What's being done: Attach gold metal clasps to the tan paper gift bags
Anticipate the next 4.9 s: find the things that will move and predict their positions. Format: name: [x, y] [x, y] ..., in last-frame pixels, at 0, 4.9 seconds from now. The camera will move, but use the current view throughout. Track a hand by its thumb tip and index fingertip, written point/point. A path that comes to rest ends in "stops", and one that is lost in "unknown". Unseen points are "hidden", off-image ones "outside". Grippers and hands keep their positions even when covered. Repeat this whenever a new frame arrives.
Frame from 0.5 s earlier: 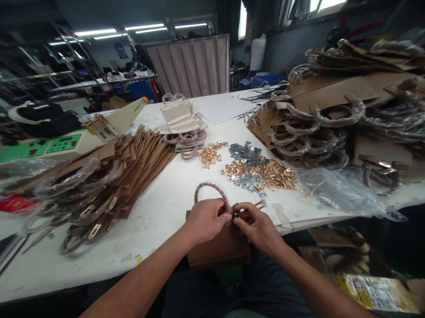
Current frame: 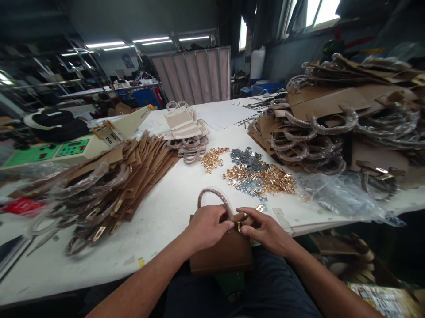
stack of tan bags: [129, 175] [115, 205]
right hand: [242, 228]/[237, 212] [136, 181]/[135, 183]

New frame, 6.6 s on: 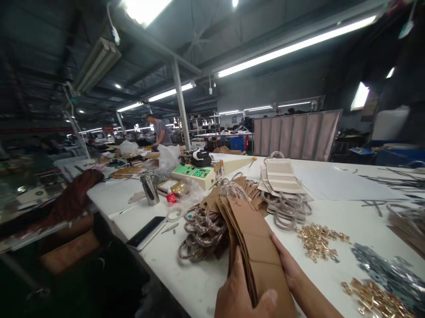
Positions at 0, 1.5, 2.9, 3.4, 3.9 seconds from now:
stack of tan bags: [256, 252] outside outside outside outside
left hand: [270, 295]/[238, 246] outside/[317, 317] outside outside outside/[271, 312]

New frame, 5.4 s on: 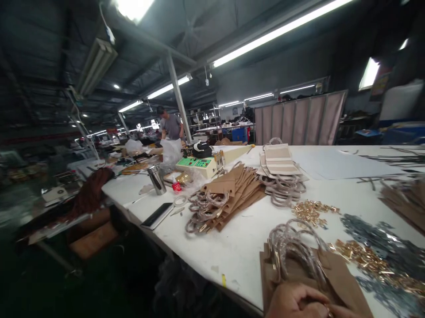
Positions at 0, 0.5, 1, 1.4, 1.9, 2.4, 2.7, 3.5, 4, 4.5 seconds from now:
tan bag with wrapped handles: [312, 292] [312, 292] [312, 292] [312, 292] [312, 292] [312, 292] [312, 292] outside stops
gold twist-lock clasp: hidden hidden [324, 298] [334, 303] [332, 303] [337, 302] [343, 311] [340, 299] [326, 286] [321, 285]

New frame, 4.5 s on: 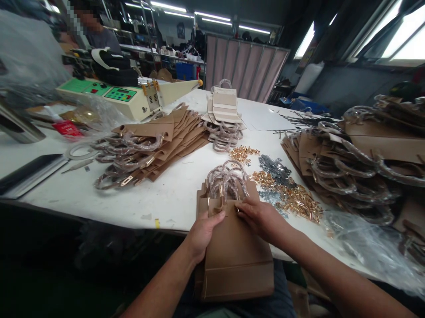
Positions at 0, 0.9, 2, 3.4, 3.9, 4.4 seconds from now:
tan bag with wrapped handles: [236, 247] [237, 247] [237, 248] [238, 248] [243, 247] [244, 256]
left hand: [227, 212]/[232, 207] [229, 212]/[233, 208] [230, 213]/[233, 206] [234, 211]/[228, 202] [234, 213]/[224, 206] [230, 213]/[222, 220]
right hand: [241, 213]/[234, 211] [242, 214]/[238, 213] [239, 212]/[240, 215] [248, 216]/[246, 207] [280, 203]/[282, 201] [279, 213]/[277, 212]

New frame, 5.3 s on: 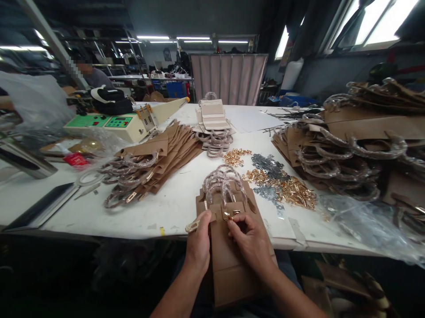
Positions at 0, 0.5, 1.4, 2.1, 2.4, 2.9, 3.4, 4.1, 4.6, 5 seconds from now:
tan bag with wrapped handles: [238, 254] [233, 257] [229, 254] [229, 253] [232, 254] [241, 242] [250, 240] [246, 238] stops
small gold strap clasp: hidden hidden hidden hidden hidden hidden hidden [291, 208] [291, 214] [298, 217]
left hand: [208, 212]/[213, 210] [208, 218]/[215, 215] [214, 217]/[217, 215] [213, 215]/[218, 217] [214, 216]/[218, 216] [215, 210]/[215, 210] [225, 219]/[211, 197] [251, 209]/[256, 199] [252, 198]/[254, 197] [247, 199]/[247, 195]
right hand: [230, 222]/[231, 225] [225, 224]/[225, 229] [222, 224]/[221, 219] [222, 222]/[220, 224] [223, 218]/[223, 218] [265, 210]/[265, 209] [284, 197]/[280, 197] [296, 212]/[287, 206] [297, 215]/[291, 214] [304, 220]/[300, 219]

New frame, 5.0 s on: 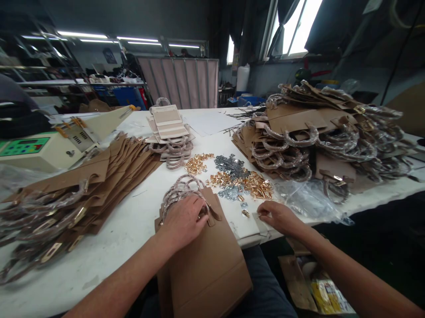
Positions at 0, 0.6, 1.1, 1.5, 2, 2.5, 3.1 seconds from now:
tan bag with wrapped handles: [207, 260] [205, 260] [205, 269] [209, 267] [209, 271] [210, 273] [213, 273]
small gold strap clasp: [259, 215] [238, 228] [203, 232] [220, 216] [223, 219] stops
left hand: [205, 214]/[205, 210] [207, 210]/[208, 214] [226, 213]/[226, 211] [211, 225]/[206, 215] [209, 229]/[207, 215] [213, 228]/[214, 218] [217, 225]/[217, 223]
right hand: [263, 216]/[260, 216] [240, 231]/[239, 231] [210, 234]/[207, 235] [224, 217]/[221, 218] [227, 224]/[224, 221] [228, 225]/[225, 225] [231, 230]/[226, 228]

